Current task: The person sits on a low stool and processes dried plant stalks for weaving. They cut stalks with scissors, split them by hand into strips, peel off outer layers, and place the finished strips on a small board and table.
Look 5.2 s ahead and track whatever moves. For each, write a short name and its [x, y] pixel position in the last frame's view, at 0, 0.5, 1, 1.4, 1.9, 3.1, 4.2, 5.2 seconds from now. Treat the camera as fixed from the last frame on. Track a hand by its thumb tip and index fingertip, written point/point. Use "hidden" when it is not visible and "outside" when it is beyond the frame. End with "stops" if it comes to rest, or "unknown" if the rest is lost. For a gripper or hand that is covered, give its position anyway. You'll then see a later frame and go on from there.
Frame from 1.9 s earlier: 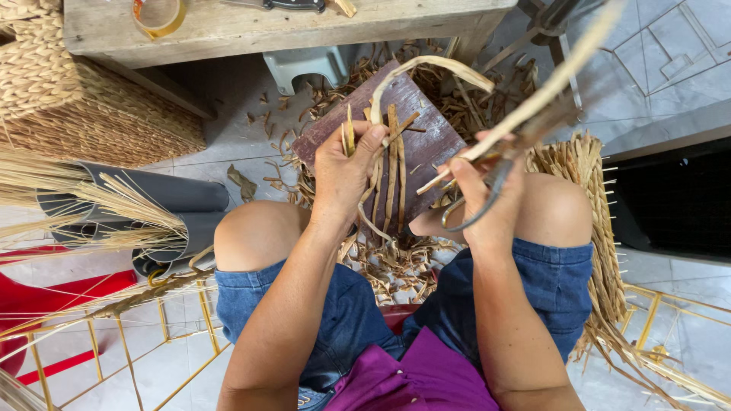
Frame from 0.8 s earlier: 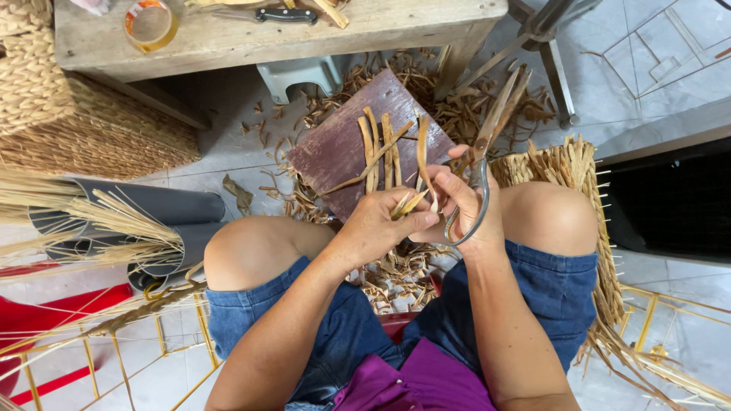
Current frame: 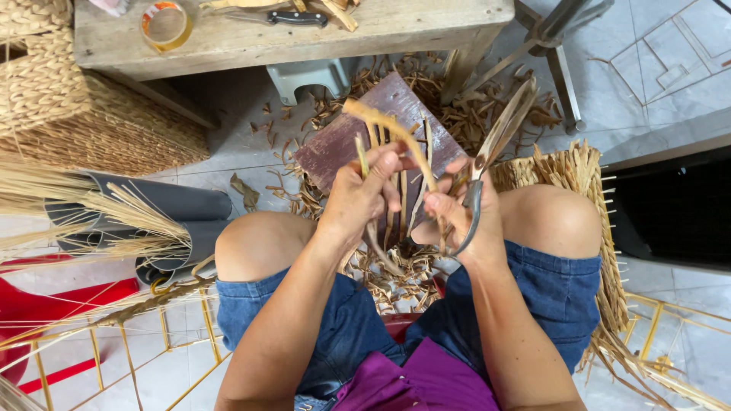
large metal scissors: [479, 166] [448, 185] [516, 172] [547, 168] [458, 196] [529, 171] [433, 201] [441, 195]
bunch of dried stalk strips: [364, 169] [354, 164] [413, 200] [406, 197] [416, 205] [422, 204] [377, 177] [366, 174]
broad pale dried stalk: [420, 160] [391, 169] [460, 191] [446, 187] [436, 204] [461, 201] [419, 190] [412, 195]
left hand: [390, 159]/[405, 149] [391, 153]/[395, 146] [440, 206]/[435, 199] [426, 200]/[421, 193] [429, 209]/[430, 191] [447, 218]/[442, 217] [416, 171]/[413, 174] [407, 169]/[407, 166]
right hand: [432, 197]/[451, 170] [413, 208]/[423, 188] [459, 186]/[487, 165] [486, 181]/[521, 158] [440, 199]/[464, 181] [475, 183]/[502, 166] [406, 223]/[418, 186] [420, 222]/[421, 187]

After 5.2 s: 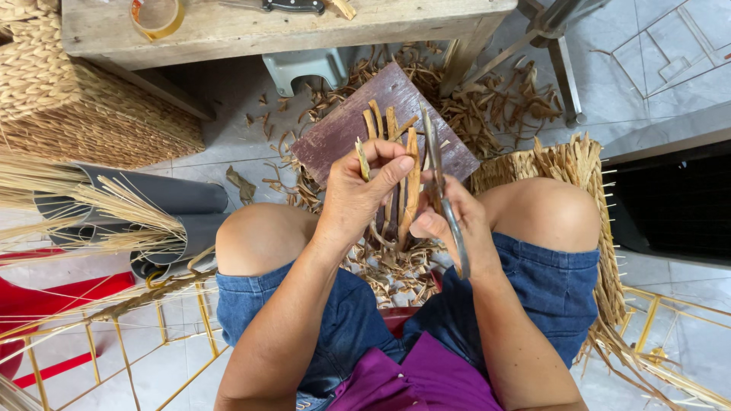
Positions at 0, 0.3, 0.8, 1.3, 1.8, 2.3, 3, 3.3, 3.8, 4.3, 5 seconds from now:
large metal scissors: [441, 188] [434, 192] [430, 192] [466, 176] [461, 175] [442, 183] [488, 162] [473, 164] [422, 172] [458, 170] [485, 177]
bunch of dried stalk strips: [364, 167] [368, 167] [366, 167] [379, 171] [405, 172] [407, 179] [445, 191] [441, 184] [288, 207] [192, 258] hidden
left hand: [406, 162]/[406, 159] [409, 166]/[409, 163] [409, 166]/[409, 165] [421, 173]/[419, 160] [417, 173]/[405, 176] [422, 180]/[405, 171] [439, 207]/[446, 196] [441, 192]/[447, 167] [254, 135]/[264, 156] [188, 304]/[185, 315] [322, 243]/[320, 241]
right hand: [420, 216]/[421, 180] [412, 224]/[410, 187] [411, 223]/[408, 198] [421, 205]/[435, 176] [428, 201]/[445, 160] [438, 222]/[449, 177] [452, 193]/[471, 155] [441, 188]/[457, 155] [420, 201]/[432, 170] [441, 200]/[463, 164] [461, 211]/[488, 184]

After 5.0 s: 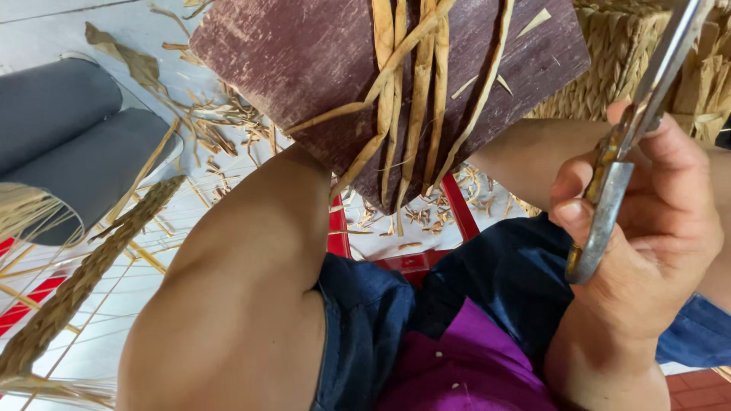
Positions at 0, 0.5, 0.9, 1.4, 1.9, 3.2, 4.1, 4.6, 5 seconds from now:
large metal scissors: [626, 131] [570, 131] [592, 152] [516, 187] [679, 144] outside outside outside [553, 158]
bunch of dried stalk strips: hidden hidden hidden outside [394, 336] [386, 33] [500, 189] [490, 177] [441, 147]
broad pale dried stalk: hidden hidden hidden outside [553, 202] outside [544, 182] [533, 163] [478, 115]
thin pale stalk strip: [489, 80] [489, 80] [489, 80] [489, 80] [489, 80] [488, 7] [494, 220] [479, 206] [474, 168]
left hand: [294, 142]/[290, 141] [299, 151]/[293, 145] [271, 174]/[260, 163] outside [454, 309]/[497, 285] [456, 45]/[442, 21] [556, 226]/[547, 205] [548, 211]/[539, 196] [528, 158]/[520, 133]
right hand: [556, 196]/[621, 141] [518, 194]/[581, 120] [528, 210]/[599, 134] [481, 240]/[462, 171] [535, 217]/[572, 152] [486, 10]/outside [627, 203]/outside outside [478, 218]/[540, 119]

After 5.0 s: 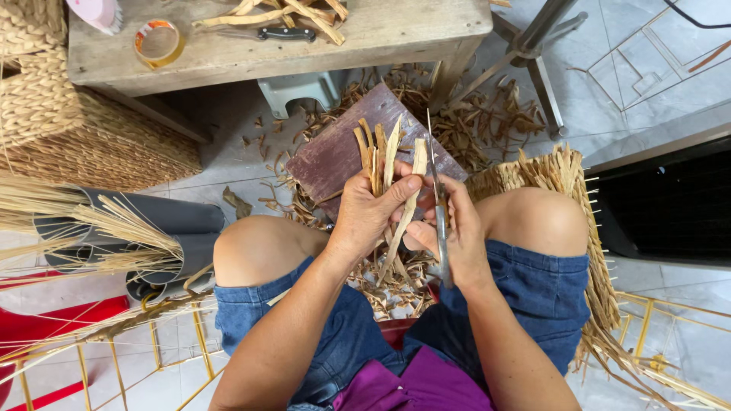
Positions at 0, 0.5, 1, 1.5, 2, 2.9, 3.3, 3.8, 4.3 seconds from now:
large metal scissors: [437, 194] [430, 191] [460, 184] [459, 184] [438, 203] [475, 173] [454, 176] [461, 175] [531, 198]
bunch of dried stalk strips: [378, 180] [377, 180] [380, 181] [393, 193] [383, 184] [316, 162] [308, 156] [350, 180] [375, 258]
broad pale dried stalk: [389, 166] [388, 165] [392, 166] [407, 184] [395, 169] [313, 125] hidden hidden hidden
thin pale stalk strip: [408, 211] [405, 210] [408, 212] [425, 236] [422, 214] [370, 182] hidden hidden hidden
long crooked tan stalk: [372, 160] [372, 160] [372, 160] [372, 160] [372, 160] [372, 160] [372, 160] [379, 165] [440, 304]
left hand: [414, 181]/[413, 177] [413, 180]/[411, 178] [418, 185]/[412, 182] [421, 195]/[431, 192] [418, 187]/[412, 183] [335, 141]/[346, 149] [330, 125]/[324, 132] [371, 161]/[357, 153] [401, 272]/[406, 260]
right hand: [408, 227]/[429, 180] [406, 224]/[421, 187] [420, 216]/[435, 187] [434, 218]/[423, 189] [417, 227]/[416, 197] [443, 194]/[448, 177] [429, 191]/[434, 177] [433, 194]/[439, 176] [469, 241]/[495, 191]

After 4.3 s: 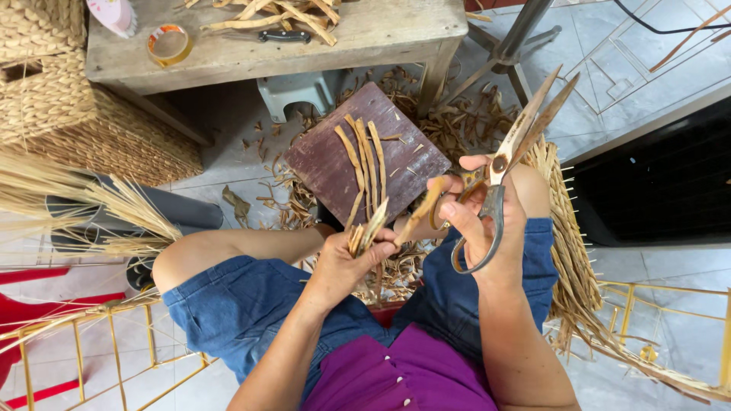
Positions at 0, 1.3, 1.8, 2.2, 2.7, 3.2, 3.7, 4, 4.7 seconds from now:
large metal scissors: [499, 166] [469, 243] [463, 250] [463, 249] [485, 235] [476, 231] [485, 209] [416, 166] [403, 166]
bunch of dried stalk strips: [364, 236] [376, 272] [380, 271] [395, 280] [383, 277] [398, 278] [374, 255] [313, 236] [360, 253]
long crooked tan stalk: [409, 226] [392, 290] [388, 293] [395, 301] [394, 296] [399, 302] [390, 277] [326, 265] [357, 280]
left hand: [389, 248]/[394, 238] [411, 269]/[399, 254] [408, 267]/[397, 254] [420, 275]/[398, 263] [412, 269]/[404, 255] [401, 268]/[401, 257] [408, 253]/[404, 246] [348, 225]/[346, 217] [374, 248]/[373, 233]
right hand: [447, 207]/[469, 163] [421, 258]/[445, 221] [421, 258]/[444, 226] [414, 263]/[440, 232] [423, 260]/[450, 224] [419, 257]/[445, 224] [429, 234]/[450, 202] [401, 166]/[422, 146] [399, 234]/[396, 219]

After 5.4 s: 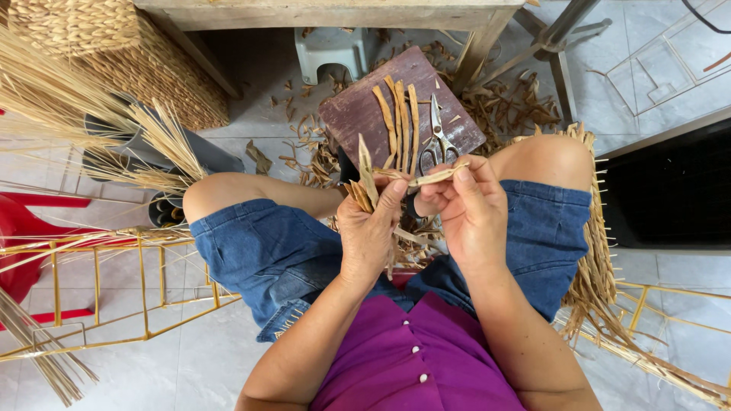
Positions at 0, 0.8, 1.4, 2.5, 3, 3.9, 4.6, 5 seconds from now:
bunch of dried stalk strips: [365, 196] [374, 193] [359, 187] outside outside outside stops
long crooked tan stalk: [413, 180] [416, 184] [407, 184] [538, 134] [524, 130] [489, 89] [480, 76] [473, 77]
left hand: [399, 183]/[401, 181] [406, 178]/[404, 173] [376, 172]/[384, 176] outside outside [481, 78]/[483, 69] [460, 62]/[457, 52] [462, 64]/[464, 66]
right hand: [464, 168]/[457, 166] [430, 183]/[429, 180] [430, 177]/[428, 175] [550, 127]/[538, 123] [521, 136]/[509, 135] [505, 95]/[505, 91] [504, 87]/[504, 87] [512, 86]/[511, 83]

